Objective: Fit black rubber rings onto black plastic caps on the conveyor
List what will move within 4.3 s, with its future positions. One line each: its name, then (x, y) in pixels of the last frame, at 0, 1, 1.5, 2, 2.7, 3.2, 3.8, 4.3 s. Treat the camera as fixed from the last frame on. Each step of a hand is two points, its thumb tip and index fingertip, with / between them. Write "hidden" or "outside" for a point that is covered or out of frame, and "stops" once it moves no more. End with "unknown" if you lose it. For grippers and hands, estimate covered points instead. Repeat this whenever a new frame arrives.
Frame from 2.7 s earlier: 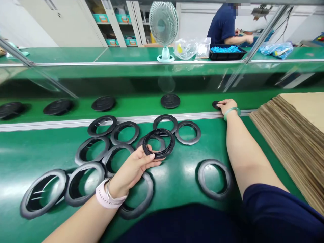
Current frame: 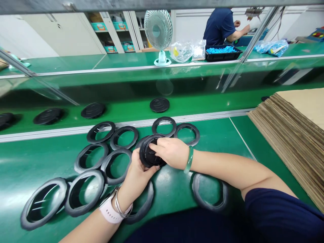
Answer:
black rubber ring: (153, 151) (152, 154) (153, 154) (154, 153) (203, 100) (201, 99) (199, 100) (198, 100)
black plastic cap: (153, 152) (152, 156) (153, 155) (154, 154) (203, 99) (202, 99) (200, 100) (199, 99)
black rubber ring: (136, 200) (136, 200) (136, 200) (136, 200) (136, 200) (136, 200) (163, 178) (178, 162)
left hand: (159, 165)/(147, 150) (149, 156)/(146, 148) (150, 156)/(146, 148) (150, 154)/(148, 147) (142, 150)/(150, 148) (185, 193)/(194, 185) (163, 200)/(171, 193) (171, 161)/(174, 158)
right hand: (155, 154)/(150, 146) (156, 145)/(159, 141) (153, 159)/(153, 141) (155, 156)/(154, 141) (199, 104)/(199, 102) (195, 106)/(195, 101) (194, 108)/(193, 102) (194, 109)/(193, 102)

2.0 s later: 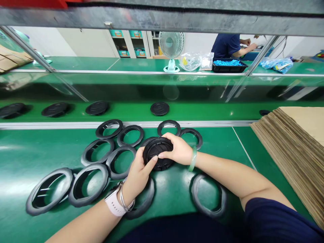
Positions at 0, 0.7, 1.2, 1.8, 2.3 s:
black rubber ring: (158, 153) (208, 107) (206, 107) (204, 108) (203, 107)
black plastic cap: (158, 154) (208, 107) (206, 106) (204, 107) (203, 106)
black rubber ring: (137, 196) (137, 196) (137, 196) (159, 178) (177, 165)
left hand: (155, 154)/(152, 147) (148, 149)/(154, 148) (185, 195)/(194, 189) (163, 201)/(172, 194) (174, 163)/(177, 161)
right hand: (158, 156)/(159, 142) (203, 111)/(203, 109) (199, 112)/(200, 108) (198, 114)/(198, 108) (198, 115)/(197, 108)

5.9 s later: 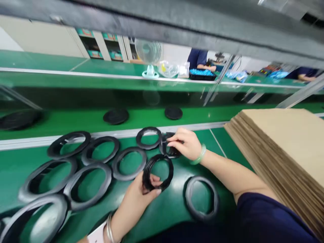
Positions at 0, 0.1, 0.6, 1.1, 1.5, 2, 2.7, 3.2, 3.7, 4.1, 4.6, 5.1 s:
black rubber ring: (158, 173) (158, 174) (156, 172) (156, 173) (156, 174) (157, 174) (157, 175) (157, 172) (156, 177) (156, 181) (170, 142) (199, 114)
black plastic cap: (171, 145) (165, 153) (159, 165) (158, 171) (157, 172) (157, 173) (157, 174) (157, 172) (156, 179) (156, 182) (170, 142) (199, 114)
left hand: (161, 191)/(154, 181) (160, 189)/(154, 178) (160, 187)/(150, 172) unknown
right hand: (169, 141)/(170, 141) (162, 157)/(162, 155) (159, 171)/(160, 168) (157, 176)/(157, 174) (157, 176)/(159, 176) (155, 179)/(157, 175) (155, 178)/(155, 176) (158, 163)/(153, 157) (156, 169)/(161, 163) (155, 189)/(154, 170) (171, 142)/(172, 132) (169, 142)/(165, 127)

